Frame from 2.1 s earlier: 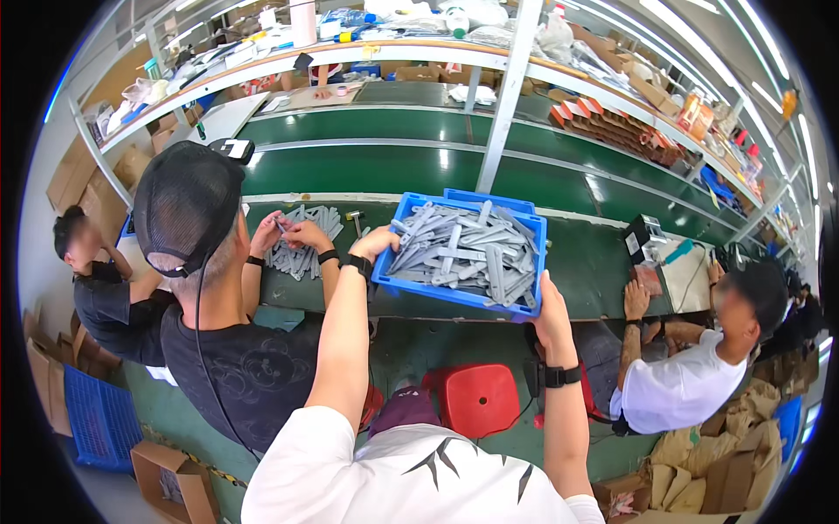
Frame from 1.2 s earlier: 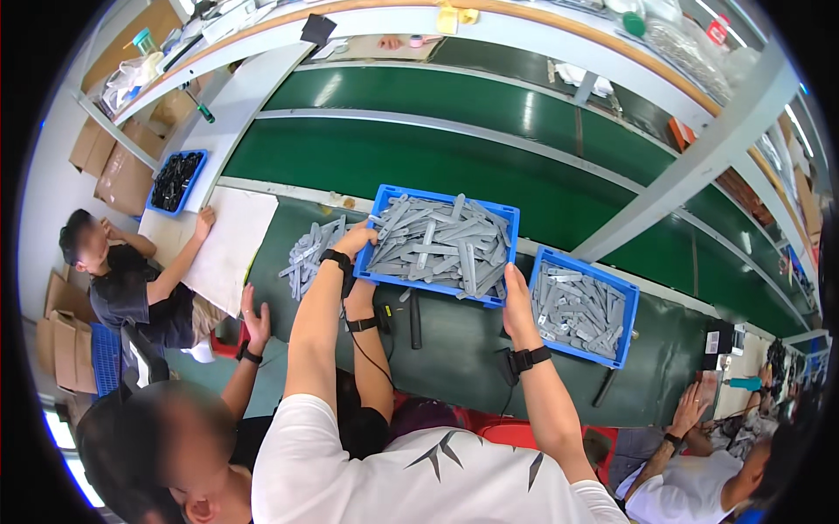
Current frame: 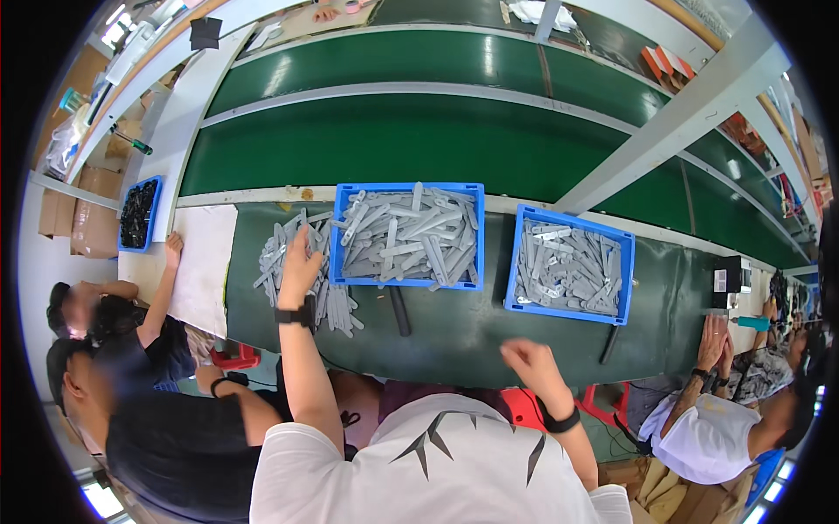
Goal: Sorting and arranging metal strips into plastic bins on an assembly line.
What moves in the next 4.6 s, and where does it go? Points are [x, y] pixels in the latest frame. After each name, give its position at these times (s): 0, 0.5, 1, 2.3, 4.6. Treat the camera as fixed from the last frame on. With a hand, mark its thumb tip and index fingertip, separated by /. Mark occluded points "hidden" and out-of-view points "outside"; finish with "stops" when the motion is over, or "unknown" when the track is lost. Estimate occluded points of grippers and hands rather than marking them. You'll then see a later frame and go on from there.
left hand: [318, 258]/[307, 228] [420, 368]/[421, 362] [431, 375]/[432, 369] [443, 369]/[447, 353] [391, 254]/[382, 248]
right hand: [504, 352]/[506, 349] [526, 430]/[527, 432] [533, 383]/[541, 374] [569, 379]/[571, 378] [460, 236]/[458, 230]

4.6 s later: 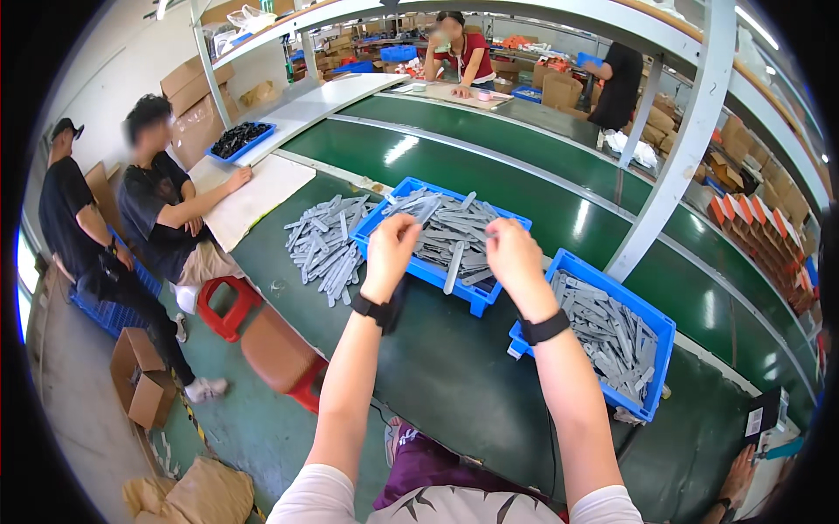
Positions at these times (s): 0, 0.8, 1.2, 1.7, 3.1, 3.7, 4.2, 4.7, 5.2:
bunch of gray metal strips: hidden [451, 258] [425, 252] [445, 242] [436, 252] [429, 252] [400, 246] [397, 250] [409, 243]
left hand: [422, 230]/[418, 224] [461, 267]/[448, 260] [433, 258]/[428, 255] [440, 250]/[442, 224] [448, 247]/[448, 257] [440, 247]/[443, 254] [414, 242]/[418, 249] [409, 245]/[414, 249] [423, 242]/[429, 248]
right hand: [494, 239]/[494, 233] [481, 242]/[484, 230] [469, 230]/[469, 223] [480, 240]/[475, 236] [467, 247]/[468, 246] [458, 240]/[464, 246] [488, 224]/[493, 220] [449, 259]/[454, 249] [453, 226]/[457, 231]

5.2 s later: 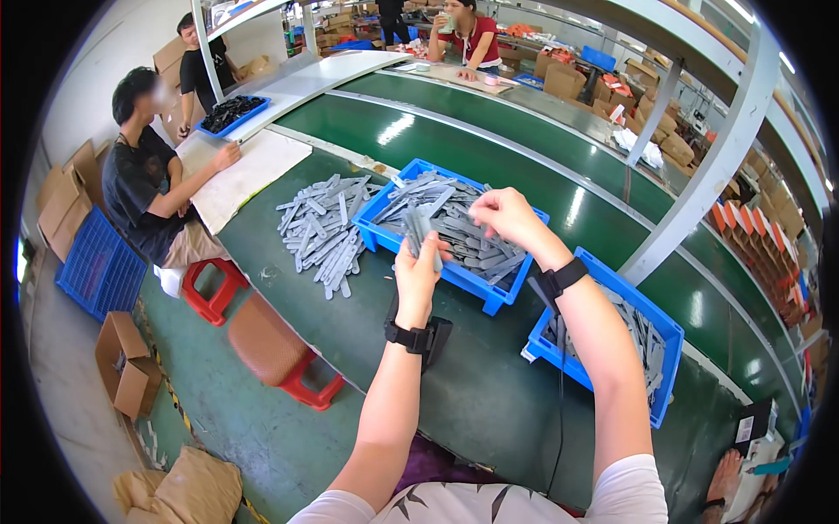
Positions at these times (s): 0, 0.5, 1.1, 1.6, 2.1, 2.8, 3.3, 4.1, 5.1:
bunch of gray metal strips: [418, 233] [421, 235] [344, 214] [325, 213] hidden hidden hidden hidden hidden
small bunch of gray metal strips: hidden hidden hidden [495, 214] [499, 226] [492, 230] [491, 221] [487, 208] [631, 302]
flat gray metal strip: hidden hidden hidden hidden hidden [430, 208] [426, 209] [412, 221] [580, 316]
left hand: [434, 233]/[439, 240] [438, 235]/[439, 240] [360, 217]/[360, 223] [346, 210]/[334, 190] [447, 231]/[456, 223] [433, 210]/[436, 203] [428, 204]/[429, 196] [410, 186]/[414, 184] [574, 279]/[575, 275]
right hand: [467, 217]/[470, 222] [460, 233]/[461, 236] [485, 239]/[497, 240] [489, 218]/[497, 218] [489, 221]/[493, 231] [487, 241]/[495, 236] [492, 238]/[498, 230] [484, 220]/[491, 214] [641, 283]/[623, 288]

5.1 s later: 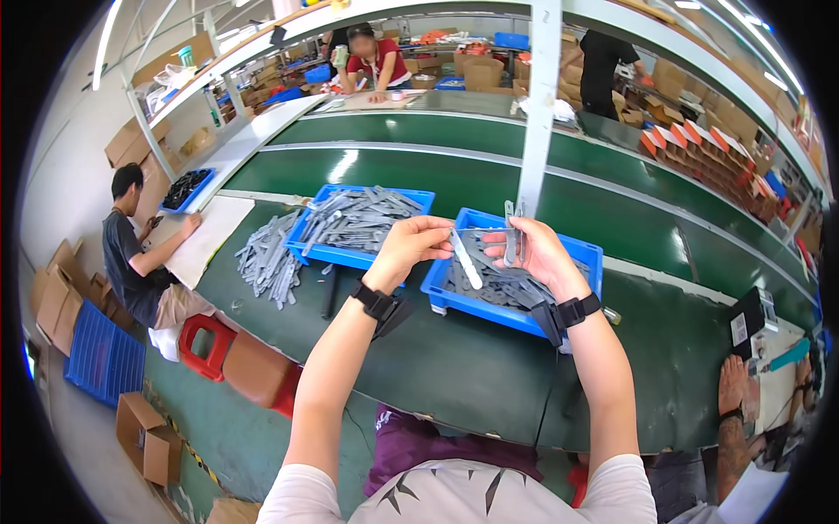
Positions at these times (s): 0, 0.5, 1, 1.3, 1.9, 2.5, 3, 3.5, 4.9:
small bunch of gray metal strips: [513, 233] [541, 271] hidden hidden hidden hidden hidden hidden hidden
left hand: [444, 229]/[450, 227] [440, 236]/[446, 230] [254, 240]/[255, 237] [315, 223]/[310, 216] [365, 222]/[366, 218] [491, 271]/[501, 250] [518, 374]/[524, 360] [574, 348]/[568, 344] [436, 242]/[437, 236]
right hand: [514, 213]/[501, 223] [538, 252]/[549, 228] [417, 380]/[417, 378] [430, 379]/[429, 377] [428, 380]/[427, 377] [459, 421]/[464, 413] [561, 385]/[568, 381] [582, 332]/[599, 309] [593, 321]/[588, 309]

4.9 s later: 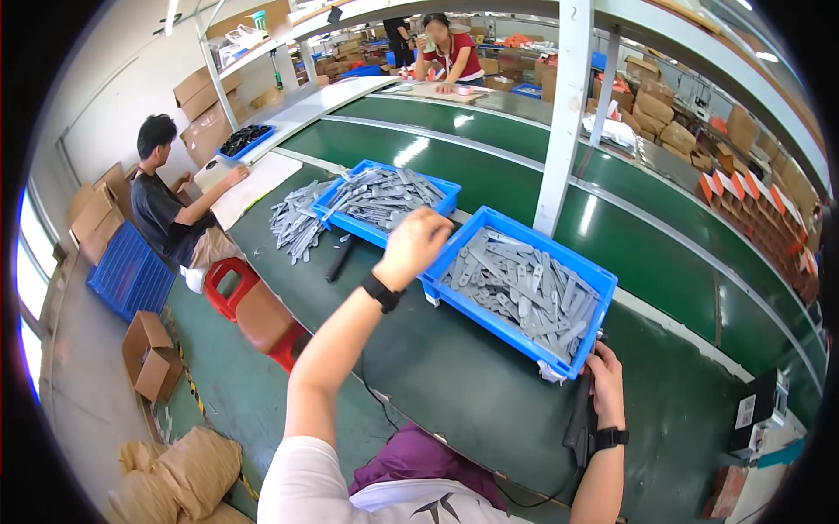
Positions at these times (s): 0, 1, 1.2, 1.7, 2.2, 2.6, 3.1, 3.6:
few gray metal strips: hidden [423, 185] [419, 179] [419, 164] [430, 190] [430, 209] [422, 178] hidden
left hand: [443, 233]/[446, 227] [415, 190]/[420, 186] [411, 179]/[414, 176] [418, 173]/[421, 166] [424, 196]/[425, 187] [424, 217]/[433, 206] [427, 190]/[432, 187] [485, 203]/[495, 172]

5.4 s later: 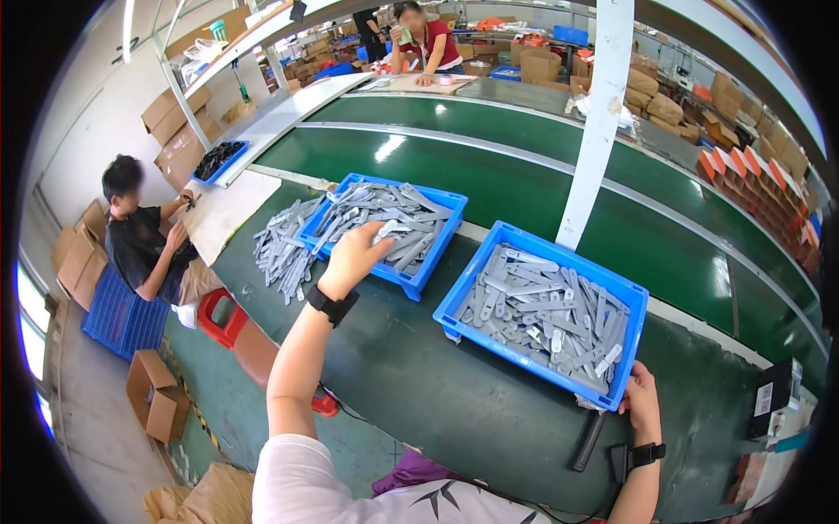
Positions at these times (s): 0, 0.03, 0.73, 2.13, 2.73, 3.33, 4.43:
flat gray metal strip: [385, 232] [388, 230] hidden hidden hidden [519, 318] [519, 318]
left hand: [392, 241]/[384, 230] [397, 242]/[392, 232] [412, 261]/[405, 251] [382, 243]/[391, 200] [368, 249]/[382, 205] [374, 209]/[376, 196] [406, 166]/[401, 163]
right hand: [620, 375]/[619, 363] [620, 375]/[618, 363] [619, 376]/[617, 365] [604, 367]/[602, 351] [614, 372]/[612, 359] [626, 376]/[623, 366] [624, 378]/[621, 367]

